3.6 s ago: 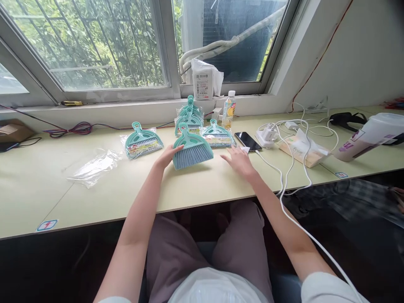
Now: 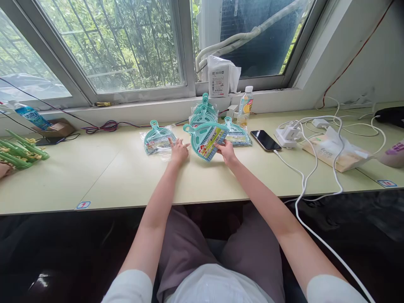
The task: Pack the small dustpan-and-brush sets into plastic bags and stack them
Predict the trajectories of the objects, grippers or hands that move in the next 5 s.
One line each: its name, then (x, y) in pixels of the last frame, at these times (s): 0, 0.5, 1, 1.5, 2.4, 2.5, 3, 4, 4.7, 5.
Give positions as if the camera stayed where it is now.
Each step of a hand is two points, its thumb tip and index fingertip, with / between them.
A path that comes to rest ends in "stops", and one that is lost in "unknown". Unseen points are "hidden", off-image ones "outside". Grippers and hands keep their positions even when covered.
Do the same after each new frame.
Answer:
teal dustpan-and-brush set: (207, 139) (204, 145) (203, 146) (208, 135) (211, 135) (213, 135) (212, 132) (219, 133) (214, 130) (217, 127)
colorful printed label card: (210, 141) (207, 148) (206, 147) (213, 138) (216, 140) (217, 139) (217, 137) (221, 141) (218, 136) (220, 134)
clear plastic bag: (163, 144) (160, 144) (181, 129) (193, 118) (207, 121) (208, 123) (204, 123) (218, 120) stops
left hand: (185, 148)/(189, 143) (180, 149)/(178, 139) (182, 144)/(190, 136) (185, 132)/(172, 127) (205, 140)/(207, 139) (208, 142)/(210, 139) (208, 141)/(197, 130) (212, 147)/(205, 131) (209, 143)/(195, 127) (211, 143)/(195, 130)
right hand: (212, 143)/(216, 140) (211, 149)/(213, 145) (210, 148)/(212, 144) (214, 141)/(216, 139) (218, 142)/(221, 141) (220, 141)/(222, 141) (218, 140)/(220, 140) (233, 131)/(228, 135) (219, 138)/(222, 132) (222, 138)/(225, 134)

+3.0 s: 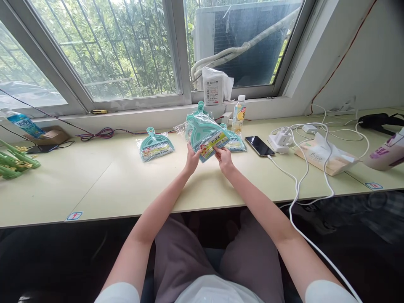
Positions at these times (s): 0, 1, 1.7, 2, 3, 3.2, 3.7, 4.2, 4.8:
clear plastic bag: (199, 130) (212, 127) (207, 124) (210, 125) (213, 127) (213, 127) (212, 130) stops
left hand: (203, 147)/(193, 136) (208, 154)/(201, 138) (205, 149)/(190, 134) (206, 149)/(191, 137) (206, 152)/(211, 145) (206, 152)/(211, 144) (205, 152)/(210, 139) (210, 154)/(214, 143) (209, 152)/(209, 141)
right hand: (214, 146)/(216, 146) (227, 137)/(223, 141) (214, 145)/(217, 139) (217, 144)/(220, 140) stops

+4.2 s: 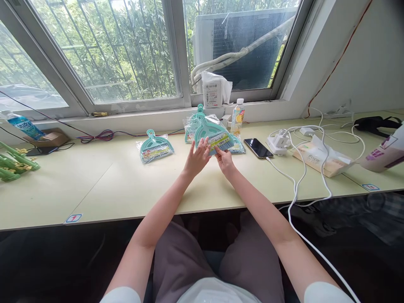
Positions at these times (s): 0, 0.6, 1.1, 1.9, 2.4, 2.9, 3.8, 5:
teal dustpan-and-brush set: (212, 136) (211, 136) (213, 137) (208, 140) (206, 139) (199, 142) (202, 143) (207, 140)
colorful printed label card: (215, 142) (215, 142) (216, 143) (211, 145) (209, 146) (202, 149) (203, 151) (207, 148)
clear plastic bag: (211, 132) (211, 133) (213, 135) (208, 140) (206, 140) (199, 143) (203, 144) (207, 141)
left hand: (210, 156)/(214, 145) (209, 154)/(209, 143) (209, 150)/(210, 146) (204, 149)/(202, 145) (203, 149)/(200, 145) (194, 150)/(193, 146) (198, 154)/(198, 150) (196, 149)/(189, 139)

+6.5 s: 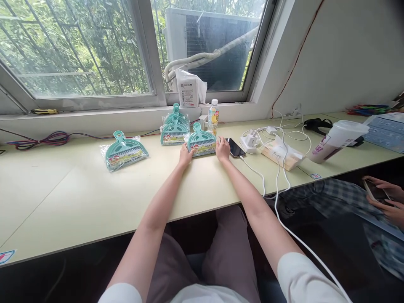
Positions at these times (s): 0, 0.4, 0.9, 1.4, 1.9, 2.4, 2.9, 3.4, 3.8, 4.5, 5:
black smartphone: (235, 148) (228, 144) (230, 150) (237, 163) (243, 168) (243, 167) (241, 167) (236, 162) (237, 165) (239, 165) (235, 163)
left hand: (194, 150)/(189, 143) (194, 150)/(186, 139) (196, 149)/(187, 139) (192, 143)/(188, 135) (182, 143)/(182, 142) stops
right hand: (218, 141)/(218, 137) (224, 148)/(235, 141) (228, 155)/(237, 149) (234, 168)/(242, 159) (262, 163)/(253, 173) (261, 164)/(254, 168) (243, 168)/(249, 158) (236, 170)/(244, 162) (237, 168)/(244, 161) (244, 165)/(247, 157) (234, 170)/(241, 159)

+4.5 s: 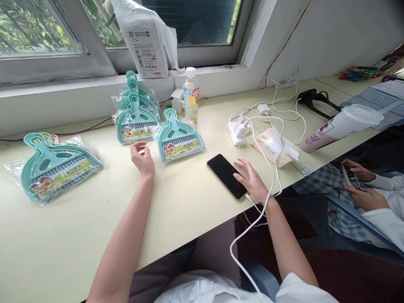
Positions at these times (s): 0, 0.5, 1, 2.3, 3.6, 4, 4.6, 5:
black smartphone: (227, 176) (222, 171) (222, 170) (221, 170) (192, 149) (195, 152) stops
right hand: (233, 175)/(236, 159) (219, 178)/(228, 163) (219, 178)/(230, 172) (216, 176)/(228, 168) (185, 163)/(205, 148) (187, 167)/(205, 151) stops

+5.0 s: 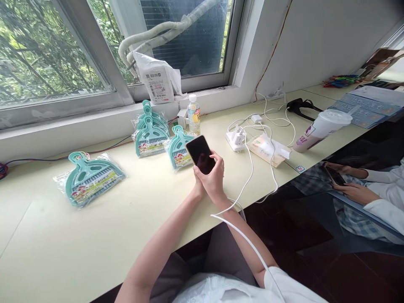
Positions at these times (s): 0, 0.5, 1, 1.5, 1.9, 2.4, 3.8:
black smartphone: (201, 155) (198, 155) (201, 157) (204, 160) (210, 161) stops
right hand: (197, 166)/(209, 156) (195, 166)/(206, 159) (199, 168)/(209, 156) (210, 171)/(214, 155) (221, 155)/(221, 150) (220, 157)/(220, 151) (202, 164)/(217, 146)

